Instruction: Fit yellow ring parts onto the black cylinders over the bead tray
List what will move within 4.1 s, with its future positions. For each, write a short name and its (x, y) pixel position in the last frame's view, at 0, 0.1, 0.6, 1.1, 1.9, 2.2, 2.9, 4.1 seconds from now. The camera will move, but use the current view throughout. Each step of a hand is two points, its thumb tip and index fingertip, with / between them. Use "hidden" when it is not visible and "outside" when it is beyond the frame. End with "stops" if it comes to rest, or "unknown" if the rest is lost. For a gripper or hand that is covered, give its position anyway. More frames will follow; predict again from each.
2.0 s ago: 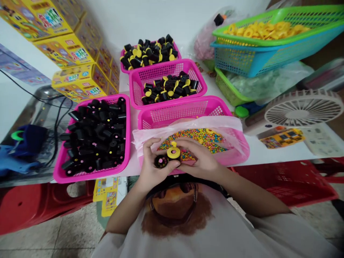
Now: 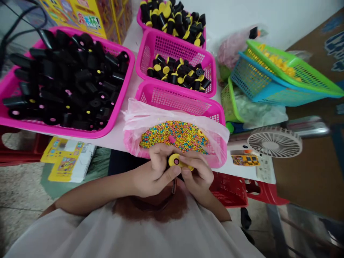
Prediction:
black cylinder with pink dot: (173, 162) (174, 166) (177, 172) hidden hidden hidden hidden hidden
yellow ring part with tab: (176, 161) (175, 159) (180, 165) (185, 172) hidden hidden hidden hidden
small pink scoop: (172, 140) (172, 140) (172, 140) (172, 140) (172, 140) (172, 140) (170, 137) (162, 138)
left hand: (176, 169)/(177, 156) (181, 169)/(179, 157) (182, 156)/(180, 147) (181, 180)/(193, 186) (116, 74)/(113, 64) (106, 64)/(107, 60) (159, 145)/(157, 132) (160, 145)/(162, 135)
right hand: (179, 170)/(177, 160) (169, 178)/(176, 159) (178, 172)/(178, 159) (185, 171)/(175, 153) (200, 174)/(194, 172) (194, 162)/(185, 160) (169, 139)/(175, 140) (166, 140)/(156, 139)

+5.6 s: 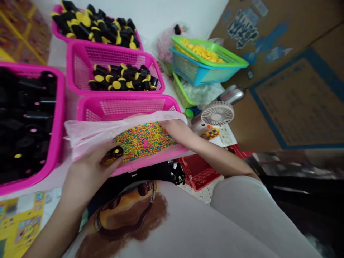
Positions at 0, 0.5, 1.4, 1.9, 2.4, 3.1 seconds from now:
black cylinder with yellow dot: (116, 153) (121, 157) (124, 155) (135, 164) (134, 167) (128, 117)
yellow ring part with tab: hidden (160, 135) (125, 152) (137, 157) (134, 162) (134, 117)
left hand: (122, 156)/(119, 144) (130, 158)/(123, 153) (132, 161)/(126, 129) (129, 146)/(136, 137) (128, 160)/(133, 139) (140, 125)/(136, 104)
right hand: (166, 126)/(164, 129) (165, 136)/(155, 134) (142, 158)/(124, 158) (132, 167)/(123, 154) (142, 176)/(131, 163) (158, 152)/(154, 130)

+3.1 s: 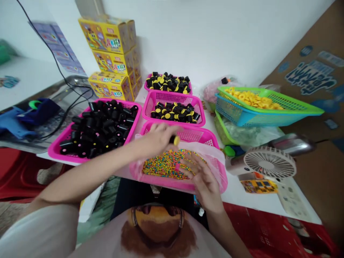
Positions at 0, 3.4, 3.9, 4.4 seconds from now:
handful of yellow ring parts: hidden (245, 91) (284, 72) hidden
right hand: (191, 176)/(192, 156) (240, 96)/(244, 94) (266, 88)/(264, 83) unknown

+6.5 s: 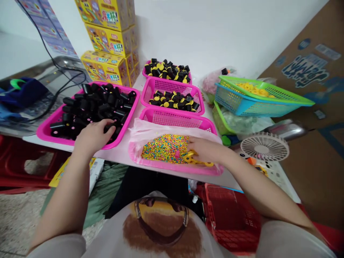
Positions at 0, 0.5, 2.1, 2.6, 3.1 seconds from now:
left hand: (113, 127)/(112, 122) (146, 133)/(152, 126) (151, 127)/(157, 126) (149, 134)/(151, 133) (154, 124)/(159, 114)
right hand: (193, 156)/(187, 155) (180, 151)/(181, 151) (191, 130)/(186, 125) (185, 135)/(184, 134) (188, 132)/(185, 130)

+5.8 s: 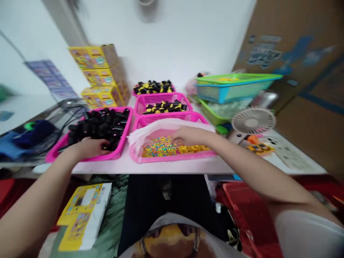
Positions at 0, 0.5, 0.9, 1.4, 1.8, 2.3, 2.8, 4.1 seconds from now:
small pink scoop: hidden hidden hidden (175, 144) (171, 145) (166, 146) (159, 141) hidden
black cylinder with pink dot: hidden hidden hidden (125, 139) (157, 144) (157, 147) (156, 147) (168, 150)
right hand: (175, 142)/(169, 147) (181, 153)/(178, 160) unknown

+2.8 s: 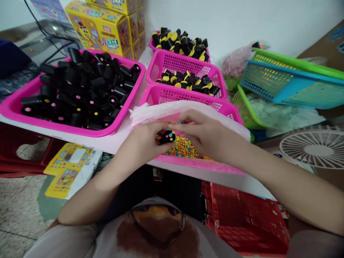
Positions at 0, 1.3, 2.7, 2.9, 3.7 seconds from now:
small pink scoop: (175, 133) hidden (192, 144) stops
black cylinder with pink dot: (167, 137) (190, 156) (162, 210) (160, 212) (167, 226)
yellow ring part with tab: hidden (208, 159) (161, 199) (159, 203) (167, 216)
left hand: (173, 143)/(173, 133) (200, 170)/(193, 152) (160, 189)/(168, 183) (155, 196)/(165, 182) (159, 213)/(172, 197)
right hand: (185, 132)/(164, 132) (213, 154)/(214, 149) (165, 207)/(162, 202) (159, 211)/(165, 188) (168, 234)/(166, 217)

